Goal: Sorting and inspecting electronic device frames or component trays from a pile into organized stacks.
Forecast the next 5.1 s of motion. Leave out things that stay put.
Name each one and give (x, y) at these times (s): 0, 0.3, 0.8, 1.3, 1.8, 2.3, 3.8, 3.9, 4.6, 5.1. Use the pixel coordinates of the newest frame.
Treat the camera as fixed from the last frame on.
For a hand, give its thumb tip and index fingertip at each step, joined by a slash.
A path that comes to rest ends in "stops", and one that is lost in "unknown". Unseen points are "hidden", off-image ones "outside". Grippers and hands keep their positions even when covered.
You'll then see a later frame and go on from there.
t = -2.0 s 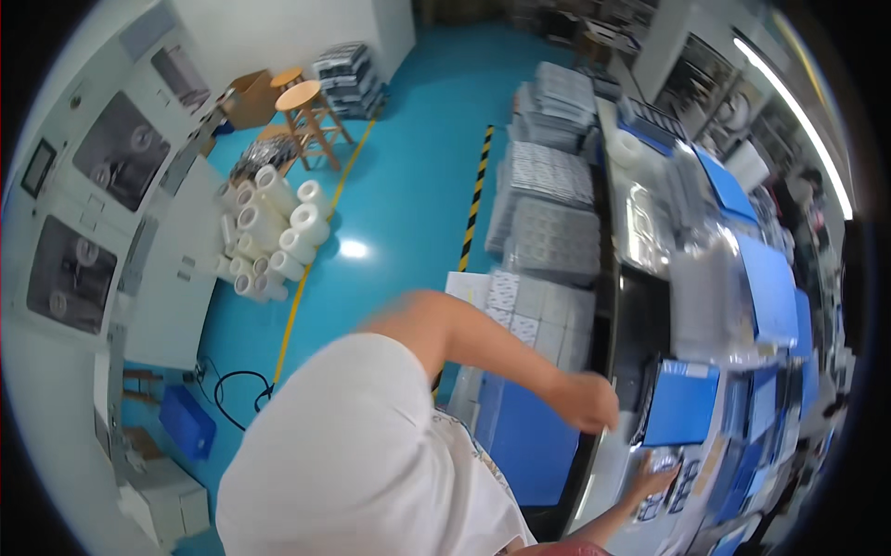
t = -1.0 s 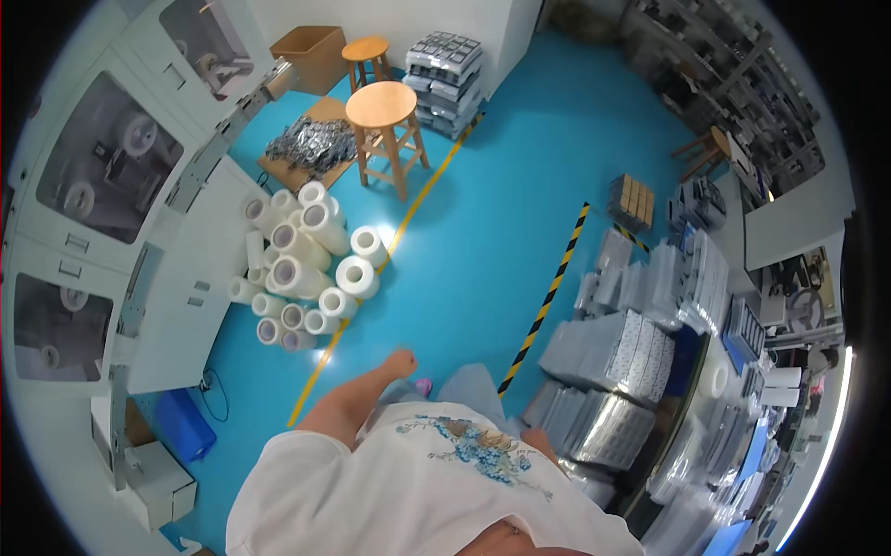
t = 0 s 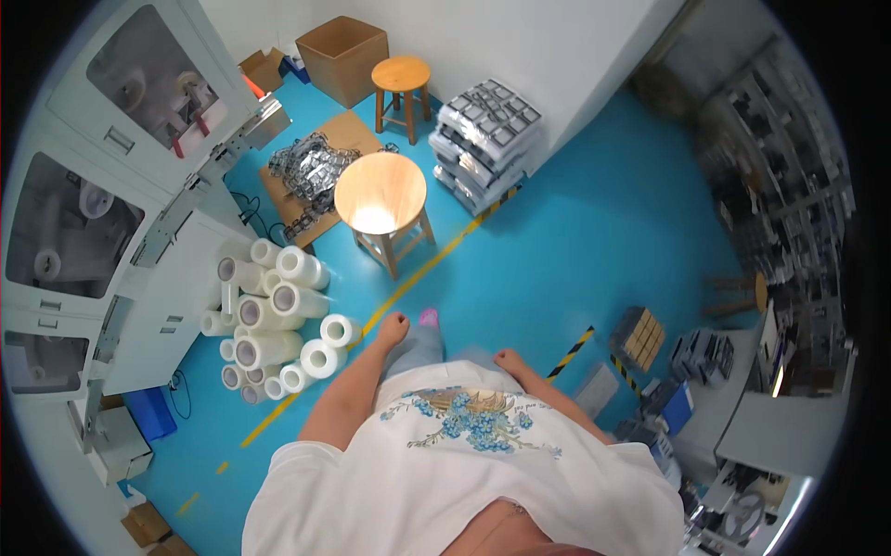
short clear film strip with three black frames: (490, 107) (490, 107) (490, 107) (490, 107) (488, 105) (489, 105) (438, 37) (440, 36) (431, 77) (390, 153)
left hand: (408, 321)/(406, 323) (397, 314)/(394, 318) (414, 291)/(410, 301) (427, 261)/(426, 269) (422, 282)/(422, 291) (422, 269)/(419, 276) (432, 59)/(418, 59) (439, 64)/(427, 66) (446, 114)/(451, 122) (408, 191)/(414, 194)
right hand: (496, 349)/(498, 351) (516, 267)/(517, 274) (519, 219)/(522, 224) (505, 184)/(510, 184) (489, 141)/(514, 134) (490, 141)/(509, 139) (425, 44)/(424, 50) (426, 43)/(426, 48) (413, 96)/(417, 102) (382, 148)/(382, 150)

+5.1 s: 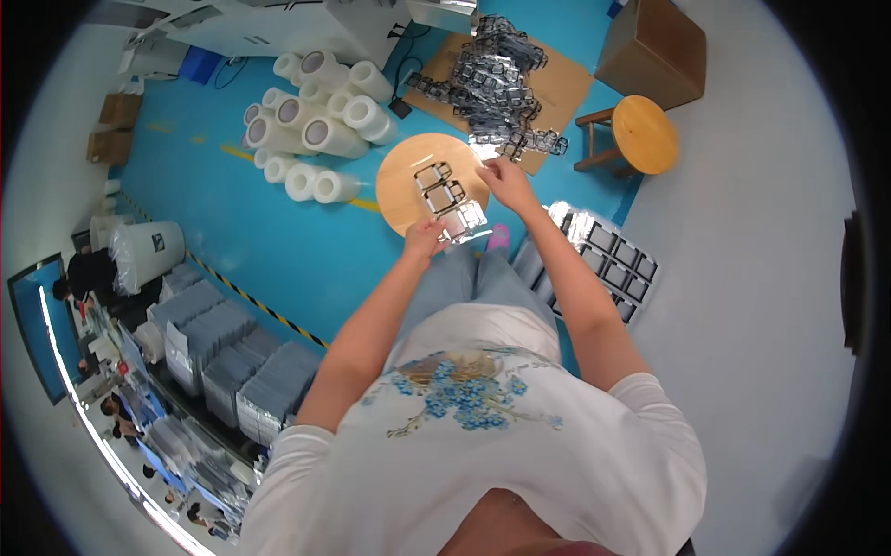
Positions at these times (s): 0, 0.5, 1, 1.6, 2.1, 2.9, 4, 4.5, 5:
left hand: (445, 220)/(449, 225) (454, 231)/(452, 230) (453, 219)/(445, 224) (464, 216)/(461, 215) (460, 213)/(458, 216) (441, 243)/(445, 247) (728, 74)/(778, 99) (768, 156)/(821, 207) (599, 122)/(585, 120)
right hand: (480, 172)/(487, 168) (565, 311)/(570, 314) (514, 251)/(514, 253) (537, 227)/(539, 228) (567, 187)/(572, 189) (590, 91)/(592, 92) (573, 62)/(574, 61) (562, 45)/(563, 45) outside

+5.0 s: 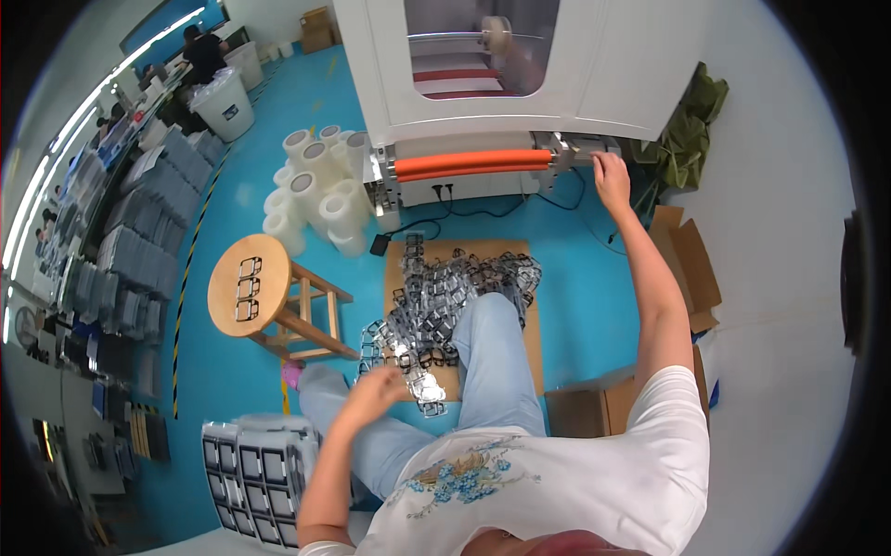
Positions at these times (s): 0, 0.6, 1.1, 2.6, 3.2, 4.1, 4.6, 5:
long clear film strip of black frames: (439, 299) (439, 299) (439, 299) (445, 306) (456, 308) (345, 232) (367, 245) (320, 274)
small thin cutting blade: hidden (583, 140) (521, 266) hidden hidden hidden hidden (262, 200)
left hand: (404, 393)/(397, 377) (395, 387)/(390, 378) (271, 322)/(255, 305) (395, 380)/(391, 374) (397, 385)/(389, 381) (389, 330)/(394, 322) (388, 386)/(390, 368) (325, 322)/(310, 303)
right hand: (594, 158)/(595, 155) (592, 152)/(595, 149) (520, 273)/(518, 278) (465, 333)/(472, 329) (465, 347)/(479, 338) (226, 68)/(247, 73) (245, 21)/(246, 36) (257, 222)/(262, 235)

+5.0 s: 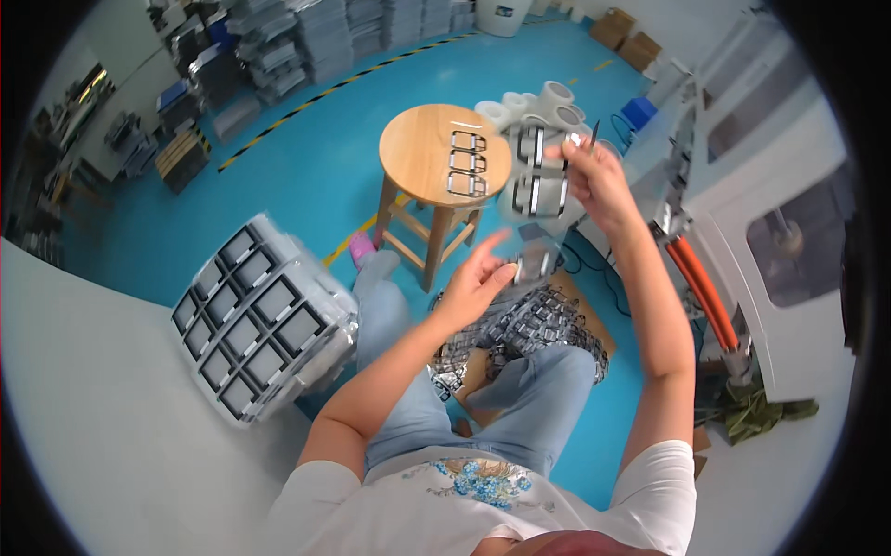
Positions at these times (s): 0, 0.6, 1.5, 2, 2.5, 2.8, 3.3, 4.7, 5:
short clear film strip with three black frames: (468, 163) (468, 163) (494, 179) (439, 190) (464, 169) (470, 164) hidden hidden hidden
long clear film strip of black frames: (536, 229) (524, 210) (565, 253) (569, 265) (554, 255) (543, 250) (482, 211) (468, 251) (478, 234)
small thin cutting blade: (594, 133) (568, 186) (608, 243) (610, 259) (594, 250) (587, 241) (529, 138) hidden (549, 195)
left hand: (513, 276)/(511, 243) (463, 217)/(468, 198) (474, 216)/(489, 206) (429, 147)/(431, 146) (473, 222)/(480, 183) (466, 214)/(481, 184) (470, 231)/(476, 226) (458, 241)/(446, 203) (470, 262)/(470, 248)
right hand: (569, 140)/(556, 153) (547, 183)/(537, 197) (588, 238)/(579, 249) (591, 254)/(584, 268) (577, 244)/(570, 257) (566, 235)/(562, 249) (503, 134)/(502, 143) (506, 224)/(504, 218) (517, 205)/(519, 203)

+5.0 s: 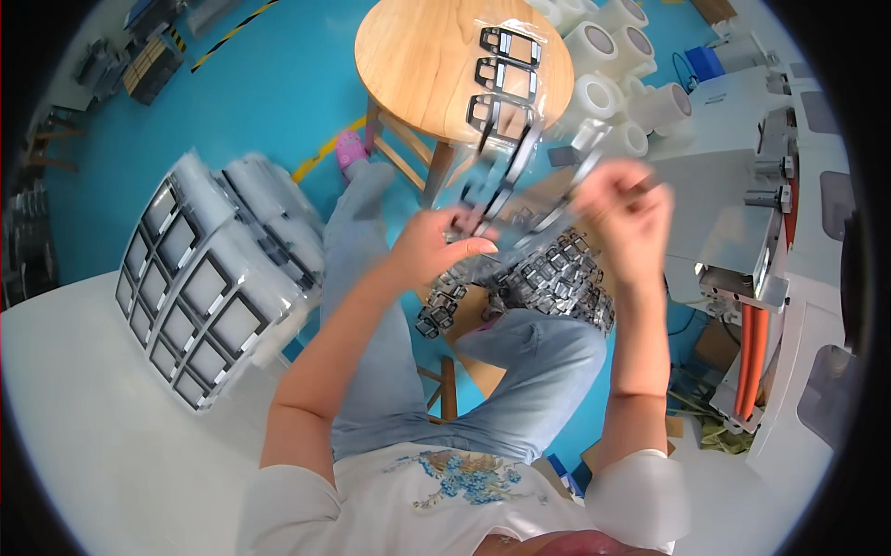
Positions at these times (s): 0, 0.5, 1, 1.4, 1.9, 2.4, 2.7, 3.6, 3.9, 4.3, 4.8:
long clear film strip of black frames: (508, 208) (498, 205) (497, 207) (502, 216) (509, 200) (498, 205) (500, 212) (494, 201) (494, 205) (521, 234) (622, 283)
small thin cutting blade: (642, 186) (588, 49) (498, 156) (545, 104) (590, 58) (497, 154) hidden hidden hidden hidden hidden
left hand: (486, 236)/(490, 210) (483, 184)/(461, 127) (491, 189)/(471, 123) (489, 200)/(466, 132) (498, 180)/(468, 124) (488, 186)/(474, 125) (488, 193)/(467, 131) (487, 179)/(472, 121) (489, 181)/(472, 124) (507, 222)/(509, 183) (597, 264)/(613, 246)
right hand: (585, 182)/(588, 177) (570, 63)/(573, 64) (516, 174)/(507, 158) (556, 224)/(564, 204) (560, 50)/(571, 58) (518, 173)/(508, 158) (574, 197)/(576, 183) (545, 158)/(535, 139) (512, 174)/(501, 156) (539, 250)/(550, 239) (761, 44)/(745, 37)

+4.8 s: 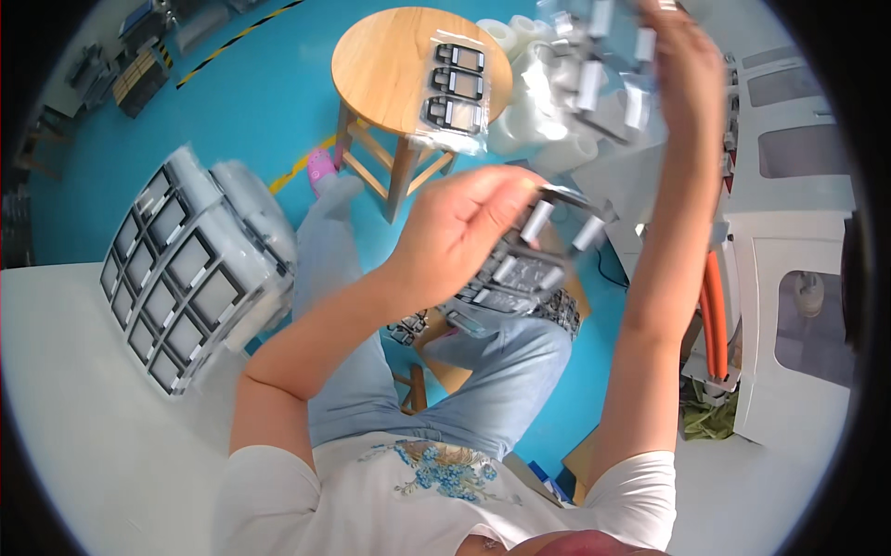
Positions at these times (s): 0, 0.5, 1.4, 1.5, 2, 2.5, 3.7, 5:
long clear film strip of black frames: (550, 222) (448, 187) (462, 201) (469, 180) (448, 189) (438, 192) (448, 183) (450, 182)
left hand: (516, 194)/(532, 185) (433, 168)/(423, 123) (437, 187)/(436, 140) (435, 210)/(438, 193) (433, 176)/(420, 127) stops
right hand: (654, 12)/(644, 12) (508, 78)/(513, 79) (483, 215)/(491, 202) (518, 165)/(523, 163) (518, 87)/(516, 80) (459, 163)/(443, 147) (477, 150)/(467, 135) (502, 132)/(492, 114)

